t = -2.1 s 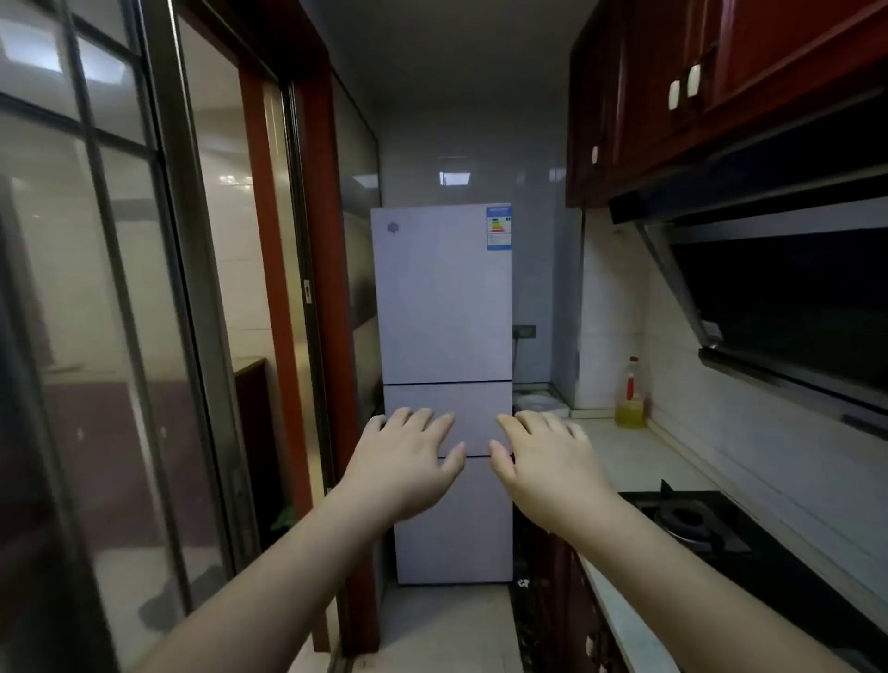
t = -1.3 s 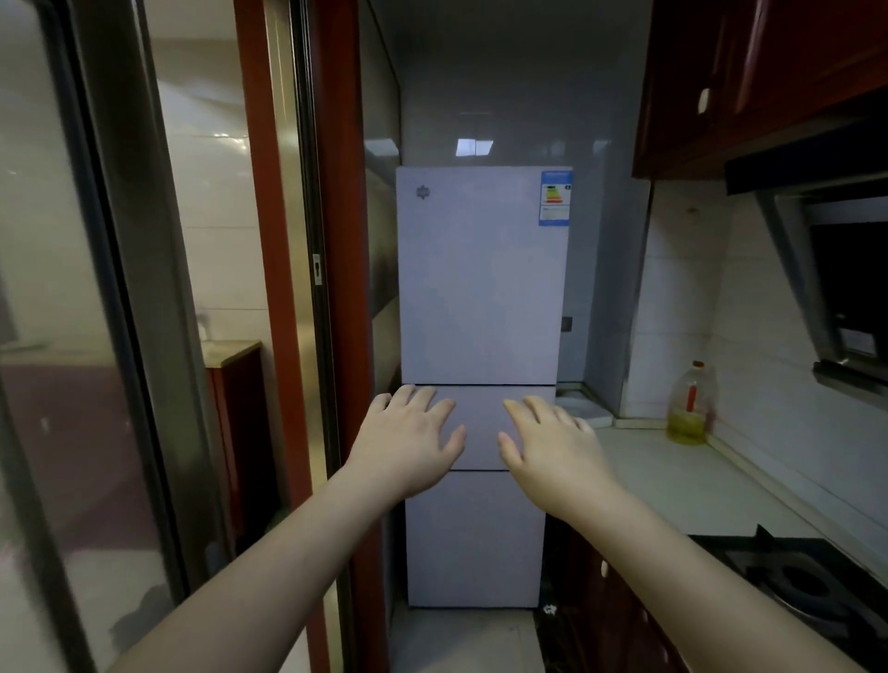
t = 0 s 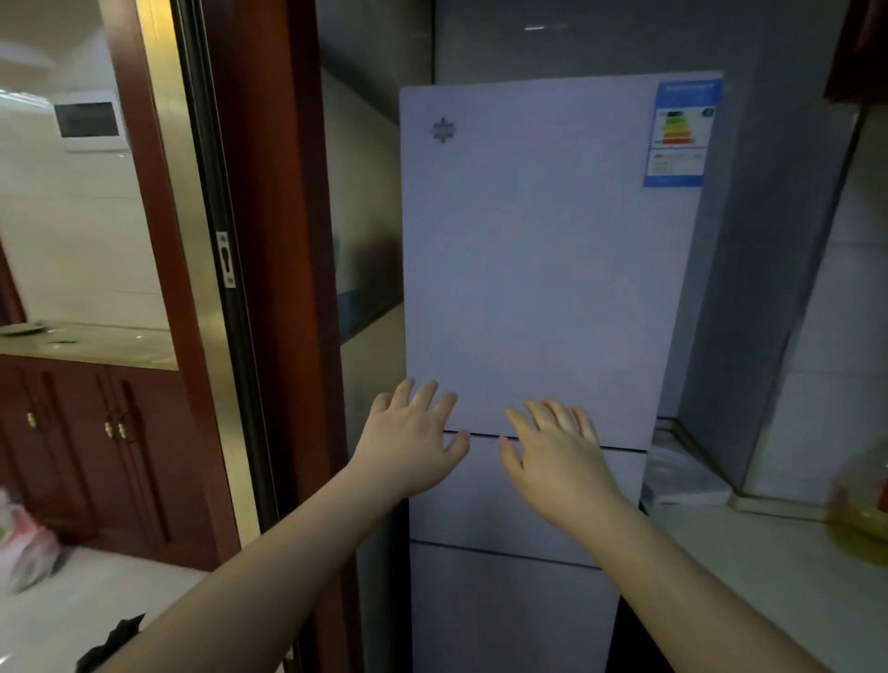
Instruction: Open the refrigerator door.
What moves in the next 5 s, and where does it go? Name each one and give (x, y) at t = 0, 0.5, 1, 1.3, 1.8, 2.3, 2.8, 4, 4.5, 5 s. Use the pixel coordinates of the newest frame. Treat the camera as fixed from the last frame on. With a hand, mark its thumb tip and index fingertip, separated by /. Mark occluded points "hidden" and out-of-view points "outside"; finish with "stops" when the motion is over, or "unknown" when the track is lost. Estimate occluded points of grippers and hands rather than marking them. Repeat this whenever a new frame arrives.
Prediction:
white upper refrigerator door: (544, 266) (544, 266) (544, 266) (544, 266) (514, 253) (521, 259) (535, 263) (605, 311) (724, 315) (778, 327)
left hand: (468, 424)/(453, 385) (430, 372)/(423, 344) (423, 358)/(412, 335) (425, 345)/(412, 326) (432, 339)/(413, 332) (431, 338)/(414, 343) (426, 353)/(409, 356) (572, 551)/(569, 520) (815, 658)/(819, 587) (869, 672)/(874, 609)
right hand: (503, 432)/(508, 398) (446, 373)/(452, 350) (439, 353)/(439, 332) (440, 349)/(440, 338) (444, 346)/(440, 322) (445, 351)/(440, 323) (434, 359)/(436, 334) (570, 489)/(617, 431) (841, 571)/outside outside

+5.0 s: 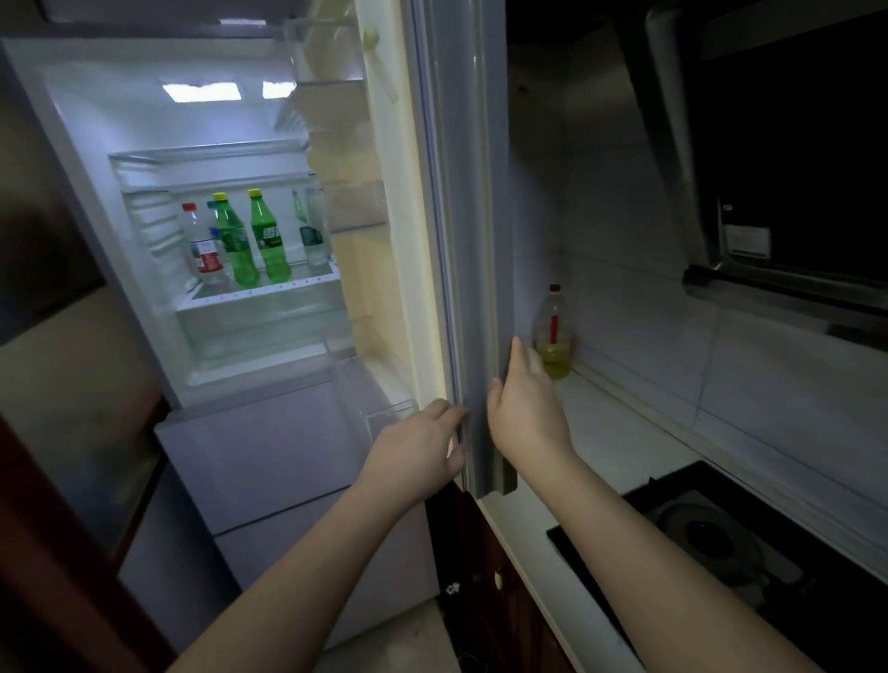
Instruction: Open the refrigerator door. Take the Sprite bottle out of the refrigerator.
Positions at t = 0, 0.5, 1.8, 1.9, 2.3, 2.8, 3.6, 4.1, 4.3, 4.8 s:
white upper refrigerator door: (423, 229) (424, 217) (417, 212) stops
left hand: (463, 438)/(467, 399) (376, 425)/(374, 396) (194, 332)/(186, 318) (199, 327)/(191, 315) (211, 306)/(201, 295) (216, 281)/(204, 275) (230, 262)/(223, 261) (248, 261)/(218, 261) (258, 265)/(233, 265) (261, 265)/(248, 267)
right hand: (499, 373)/(519, 330) (402, 393)/(398, 357) (221, 317)/(229, 296) (222, 315)/(230, 295) (227, 292)/(232, 275) (236, 265)/(238, 249) (222, 237)/(224, 222) (219, 215)/(231, 194) (218, 214)/(239, 199) (216, 210)/(225, 217)

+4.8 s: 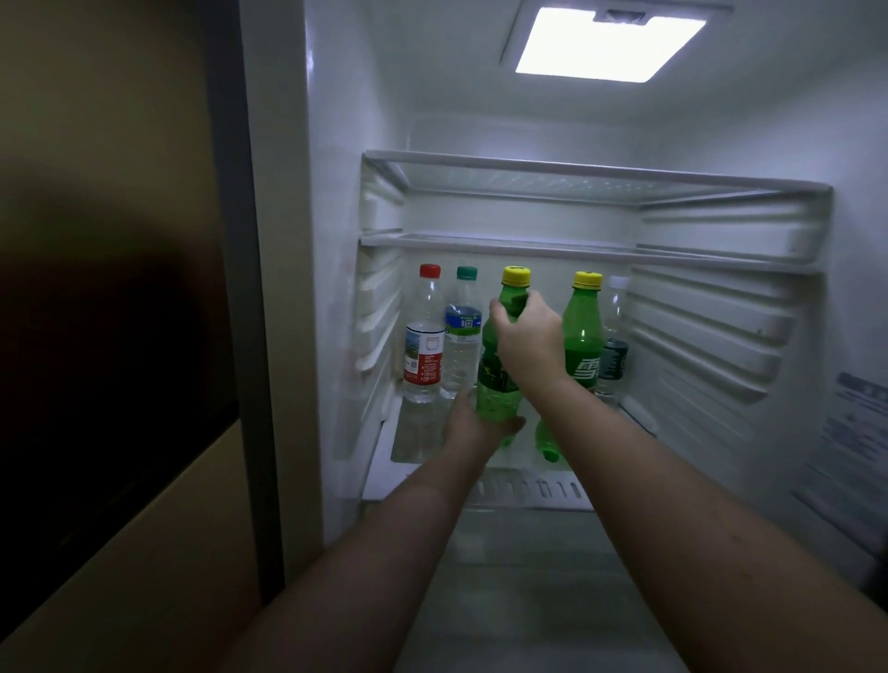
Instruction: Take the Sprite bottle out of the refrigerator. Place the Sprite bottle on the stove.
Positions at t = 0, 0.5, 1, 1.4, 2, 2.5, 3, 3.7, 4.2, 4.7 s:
green Sprite bottle with yellow cap: (499, 364) (502, 371) (550, 431) (612, 562) hidden hidden hidden hidden hidden hidden
left hand: (531, 417)/(484, 394) (530, 430)/(504, 415) (588, 510)/(542, 474) outside/(606, 618) unknown
right hand: (495, 299)/(504, 313) (497, 295)/(510, 306) (541, 327)/(558, 345) (604, 407)/(611, 404) unknown

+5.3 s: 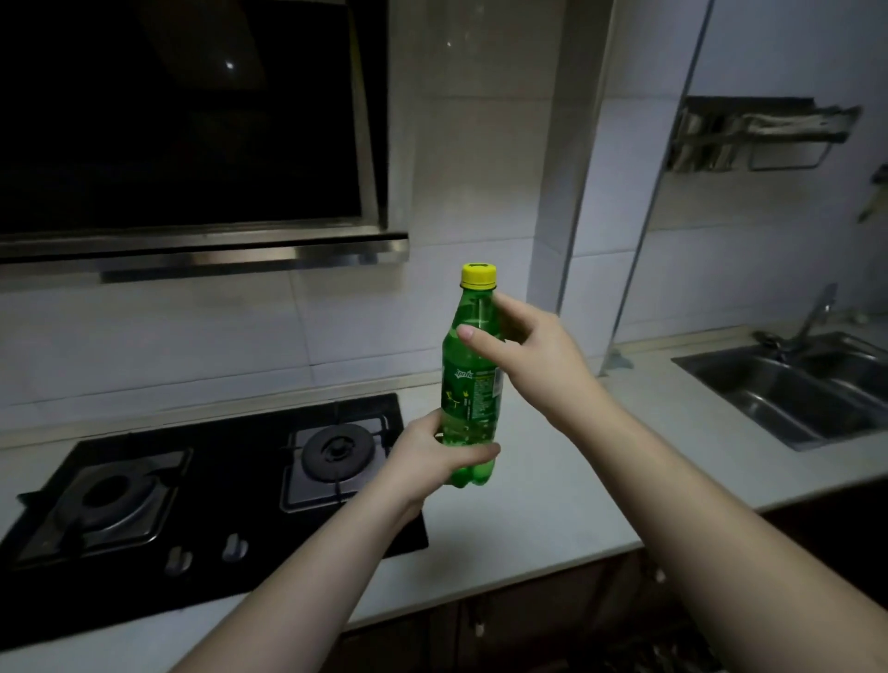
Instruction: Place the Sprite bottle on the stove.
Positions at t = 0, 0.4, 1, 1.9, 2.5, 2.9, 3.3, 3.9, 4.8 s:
green Sprite bottle with yellow cap: (472, 379) (502, 395) (472, 427) (465, 450) (465, 462) stops
left hand: (497, 450)/(479, 425) (528, 453)/(512, 429) (493, 458)/(480, 443) (490, 464)/(472, 447) (488, 476)/(467, 457) (491, 477)/(471, 462) (484, 478)/(461, 462) (488, 524)/(454, 518) outside
right hand: (459, 329)/(462, 300) (505, 353)/(505, 327) (468, 398)/(470, 371) (471, 421)/(467, 401) (476, 433)/(472, 412) (477, 433)/(471, 409) (487, 448)/(491, 430) (501, 525)/(487, 515) outside

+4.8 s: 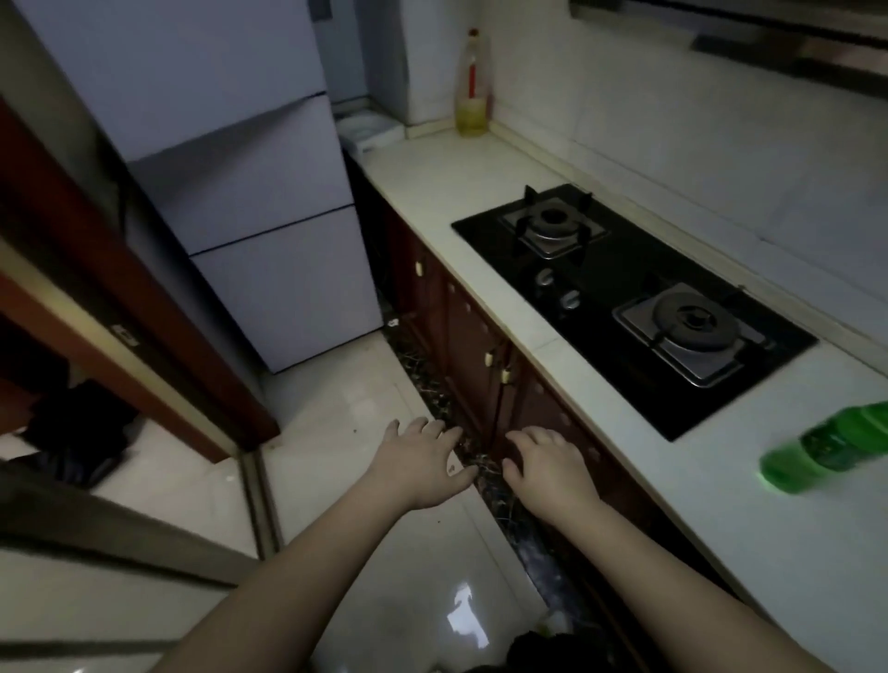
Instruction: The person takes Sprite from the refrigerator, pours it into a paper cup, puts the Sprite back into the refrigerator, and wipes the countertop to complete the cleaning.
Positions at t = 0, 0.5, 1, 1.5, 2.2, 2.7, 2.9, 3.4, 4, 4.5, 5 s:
white upper refrigerator door: (187, 62) (187, 62) (187, 62) (187, 62) (187, 62) outside outside outside outside stops
left hand: (475, 464)/(458, 421) (414, 391)/(396, 364) (383, 304)/(359, 282) (289, 201)/(265, 183) (164, 86)/(137, 61) (156, 44)/(131, 23) (158, 47)/(131, 13) (152, 56)/(122, 16) (150, 49)/(122, 16) (152, 29)/(132, 29) (194, 59)/(173, 43)
right hand: (505, 453)/(507, 425) (440, 388)/(441, 363) (406, 295)/(402, 275) (311, 193)/(308, 172) (197, 104)/(197, 83) (183, 52)/(174, 23) (178, 45)/(167, 19) (166, 55)/(154, 19) (171, 61)/(155, 23) (180, 50)/(171, 27) (205, 50)/(201, 33)

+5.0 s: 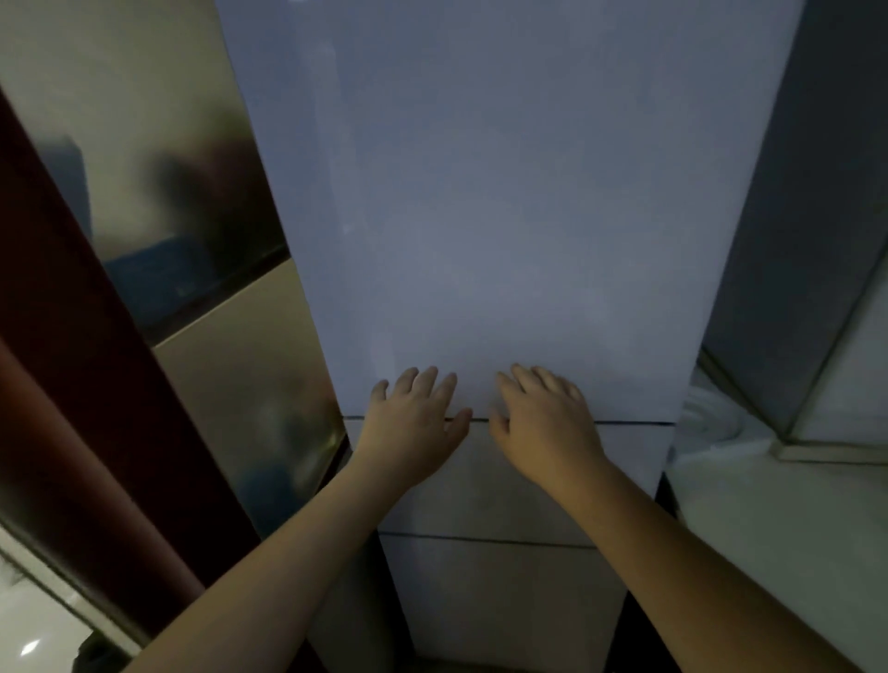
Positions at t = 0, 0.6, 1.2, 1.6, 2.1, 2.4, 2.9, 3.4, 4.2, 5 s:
left hand: (467, 411)/(451, 368) (507, 541)/(497, 468) outside unknown
right hand: (492, 404)/(497, 363) (546, 550)/(571, 486) outside unknown

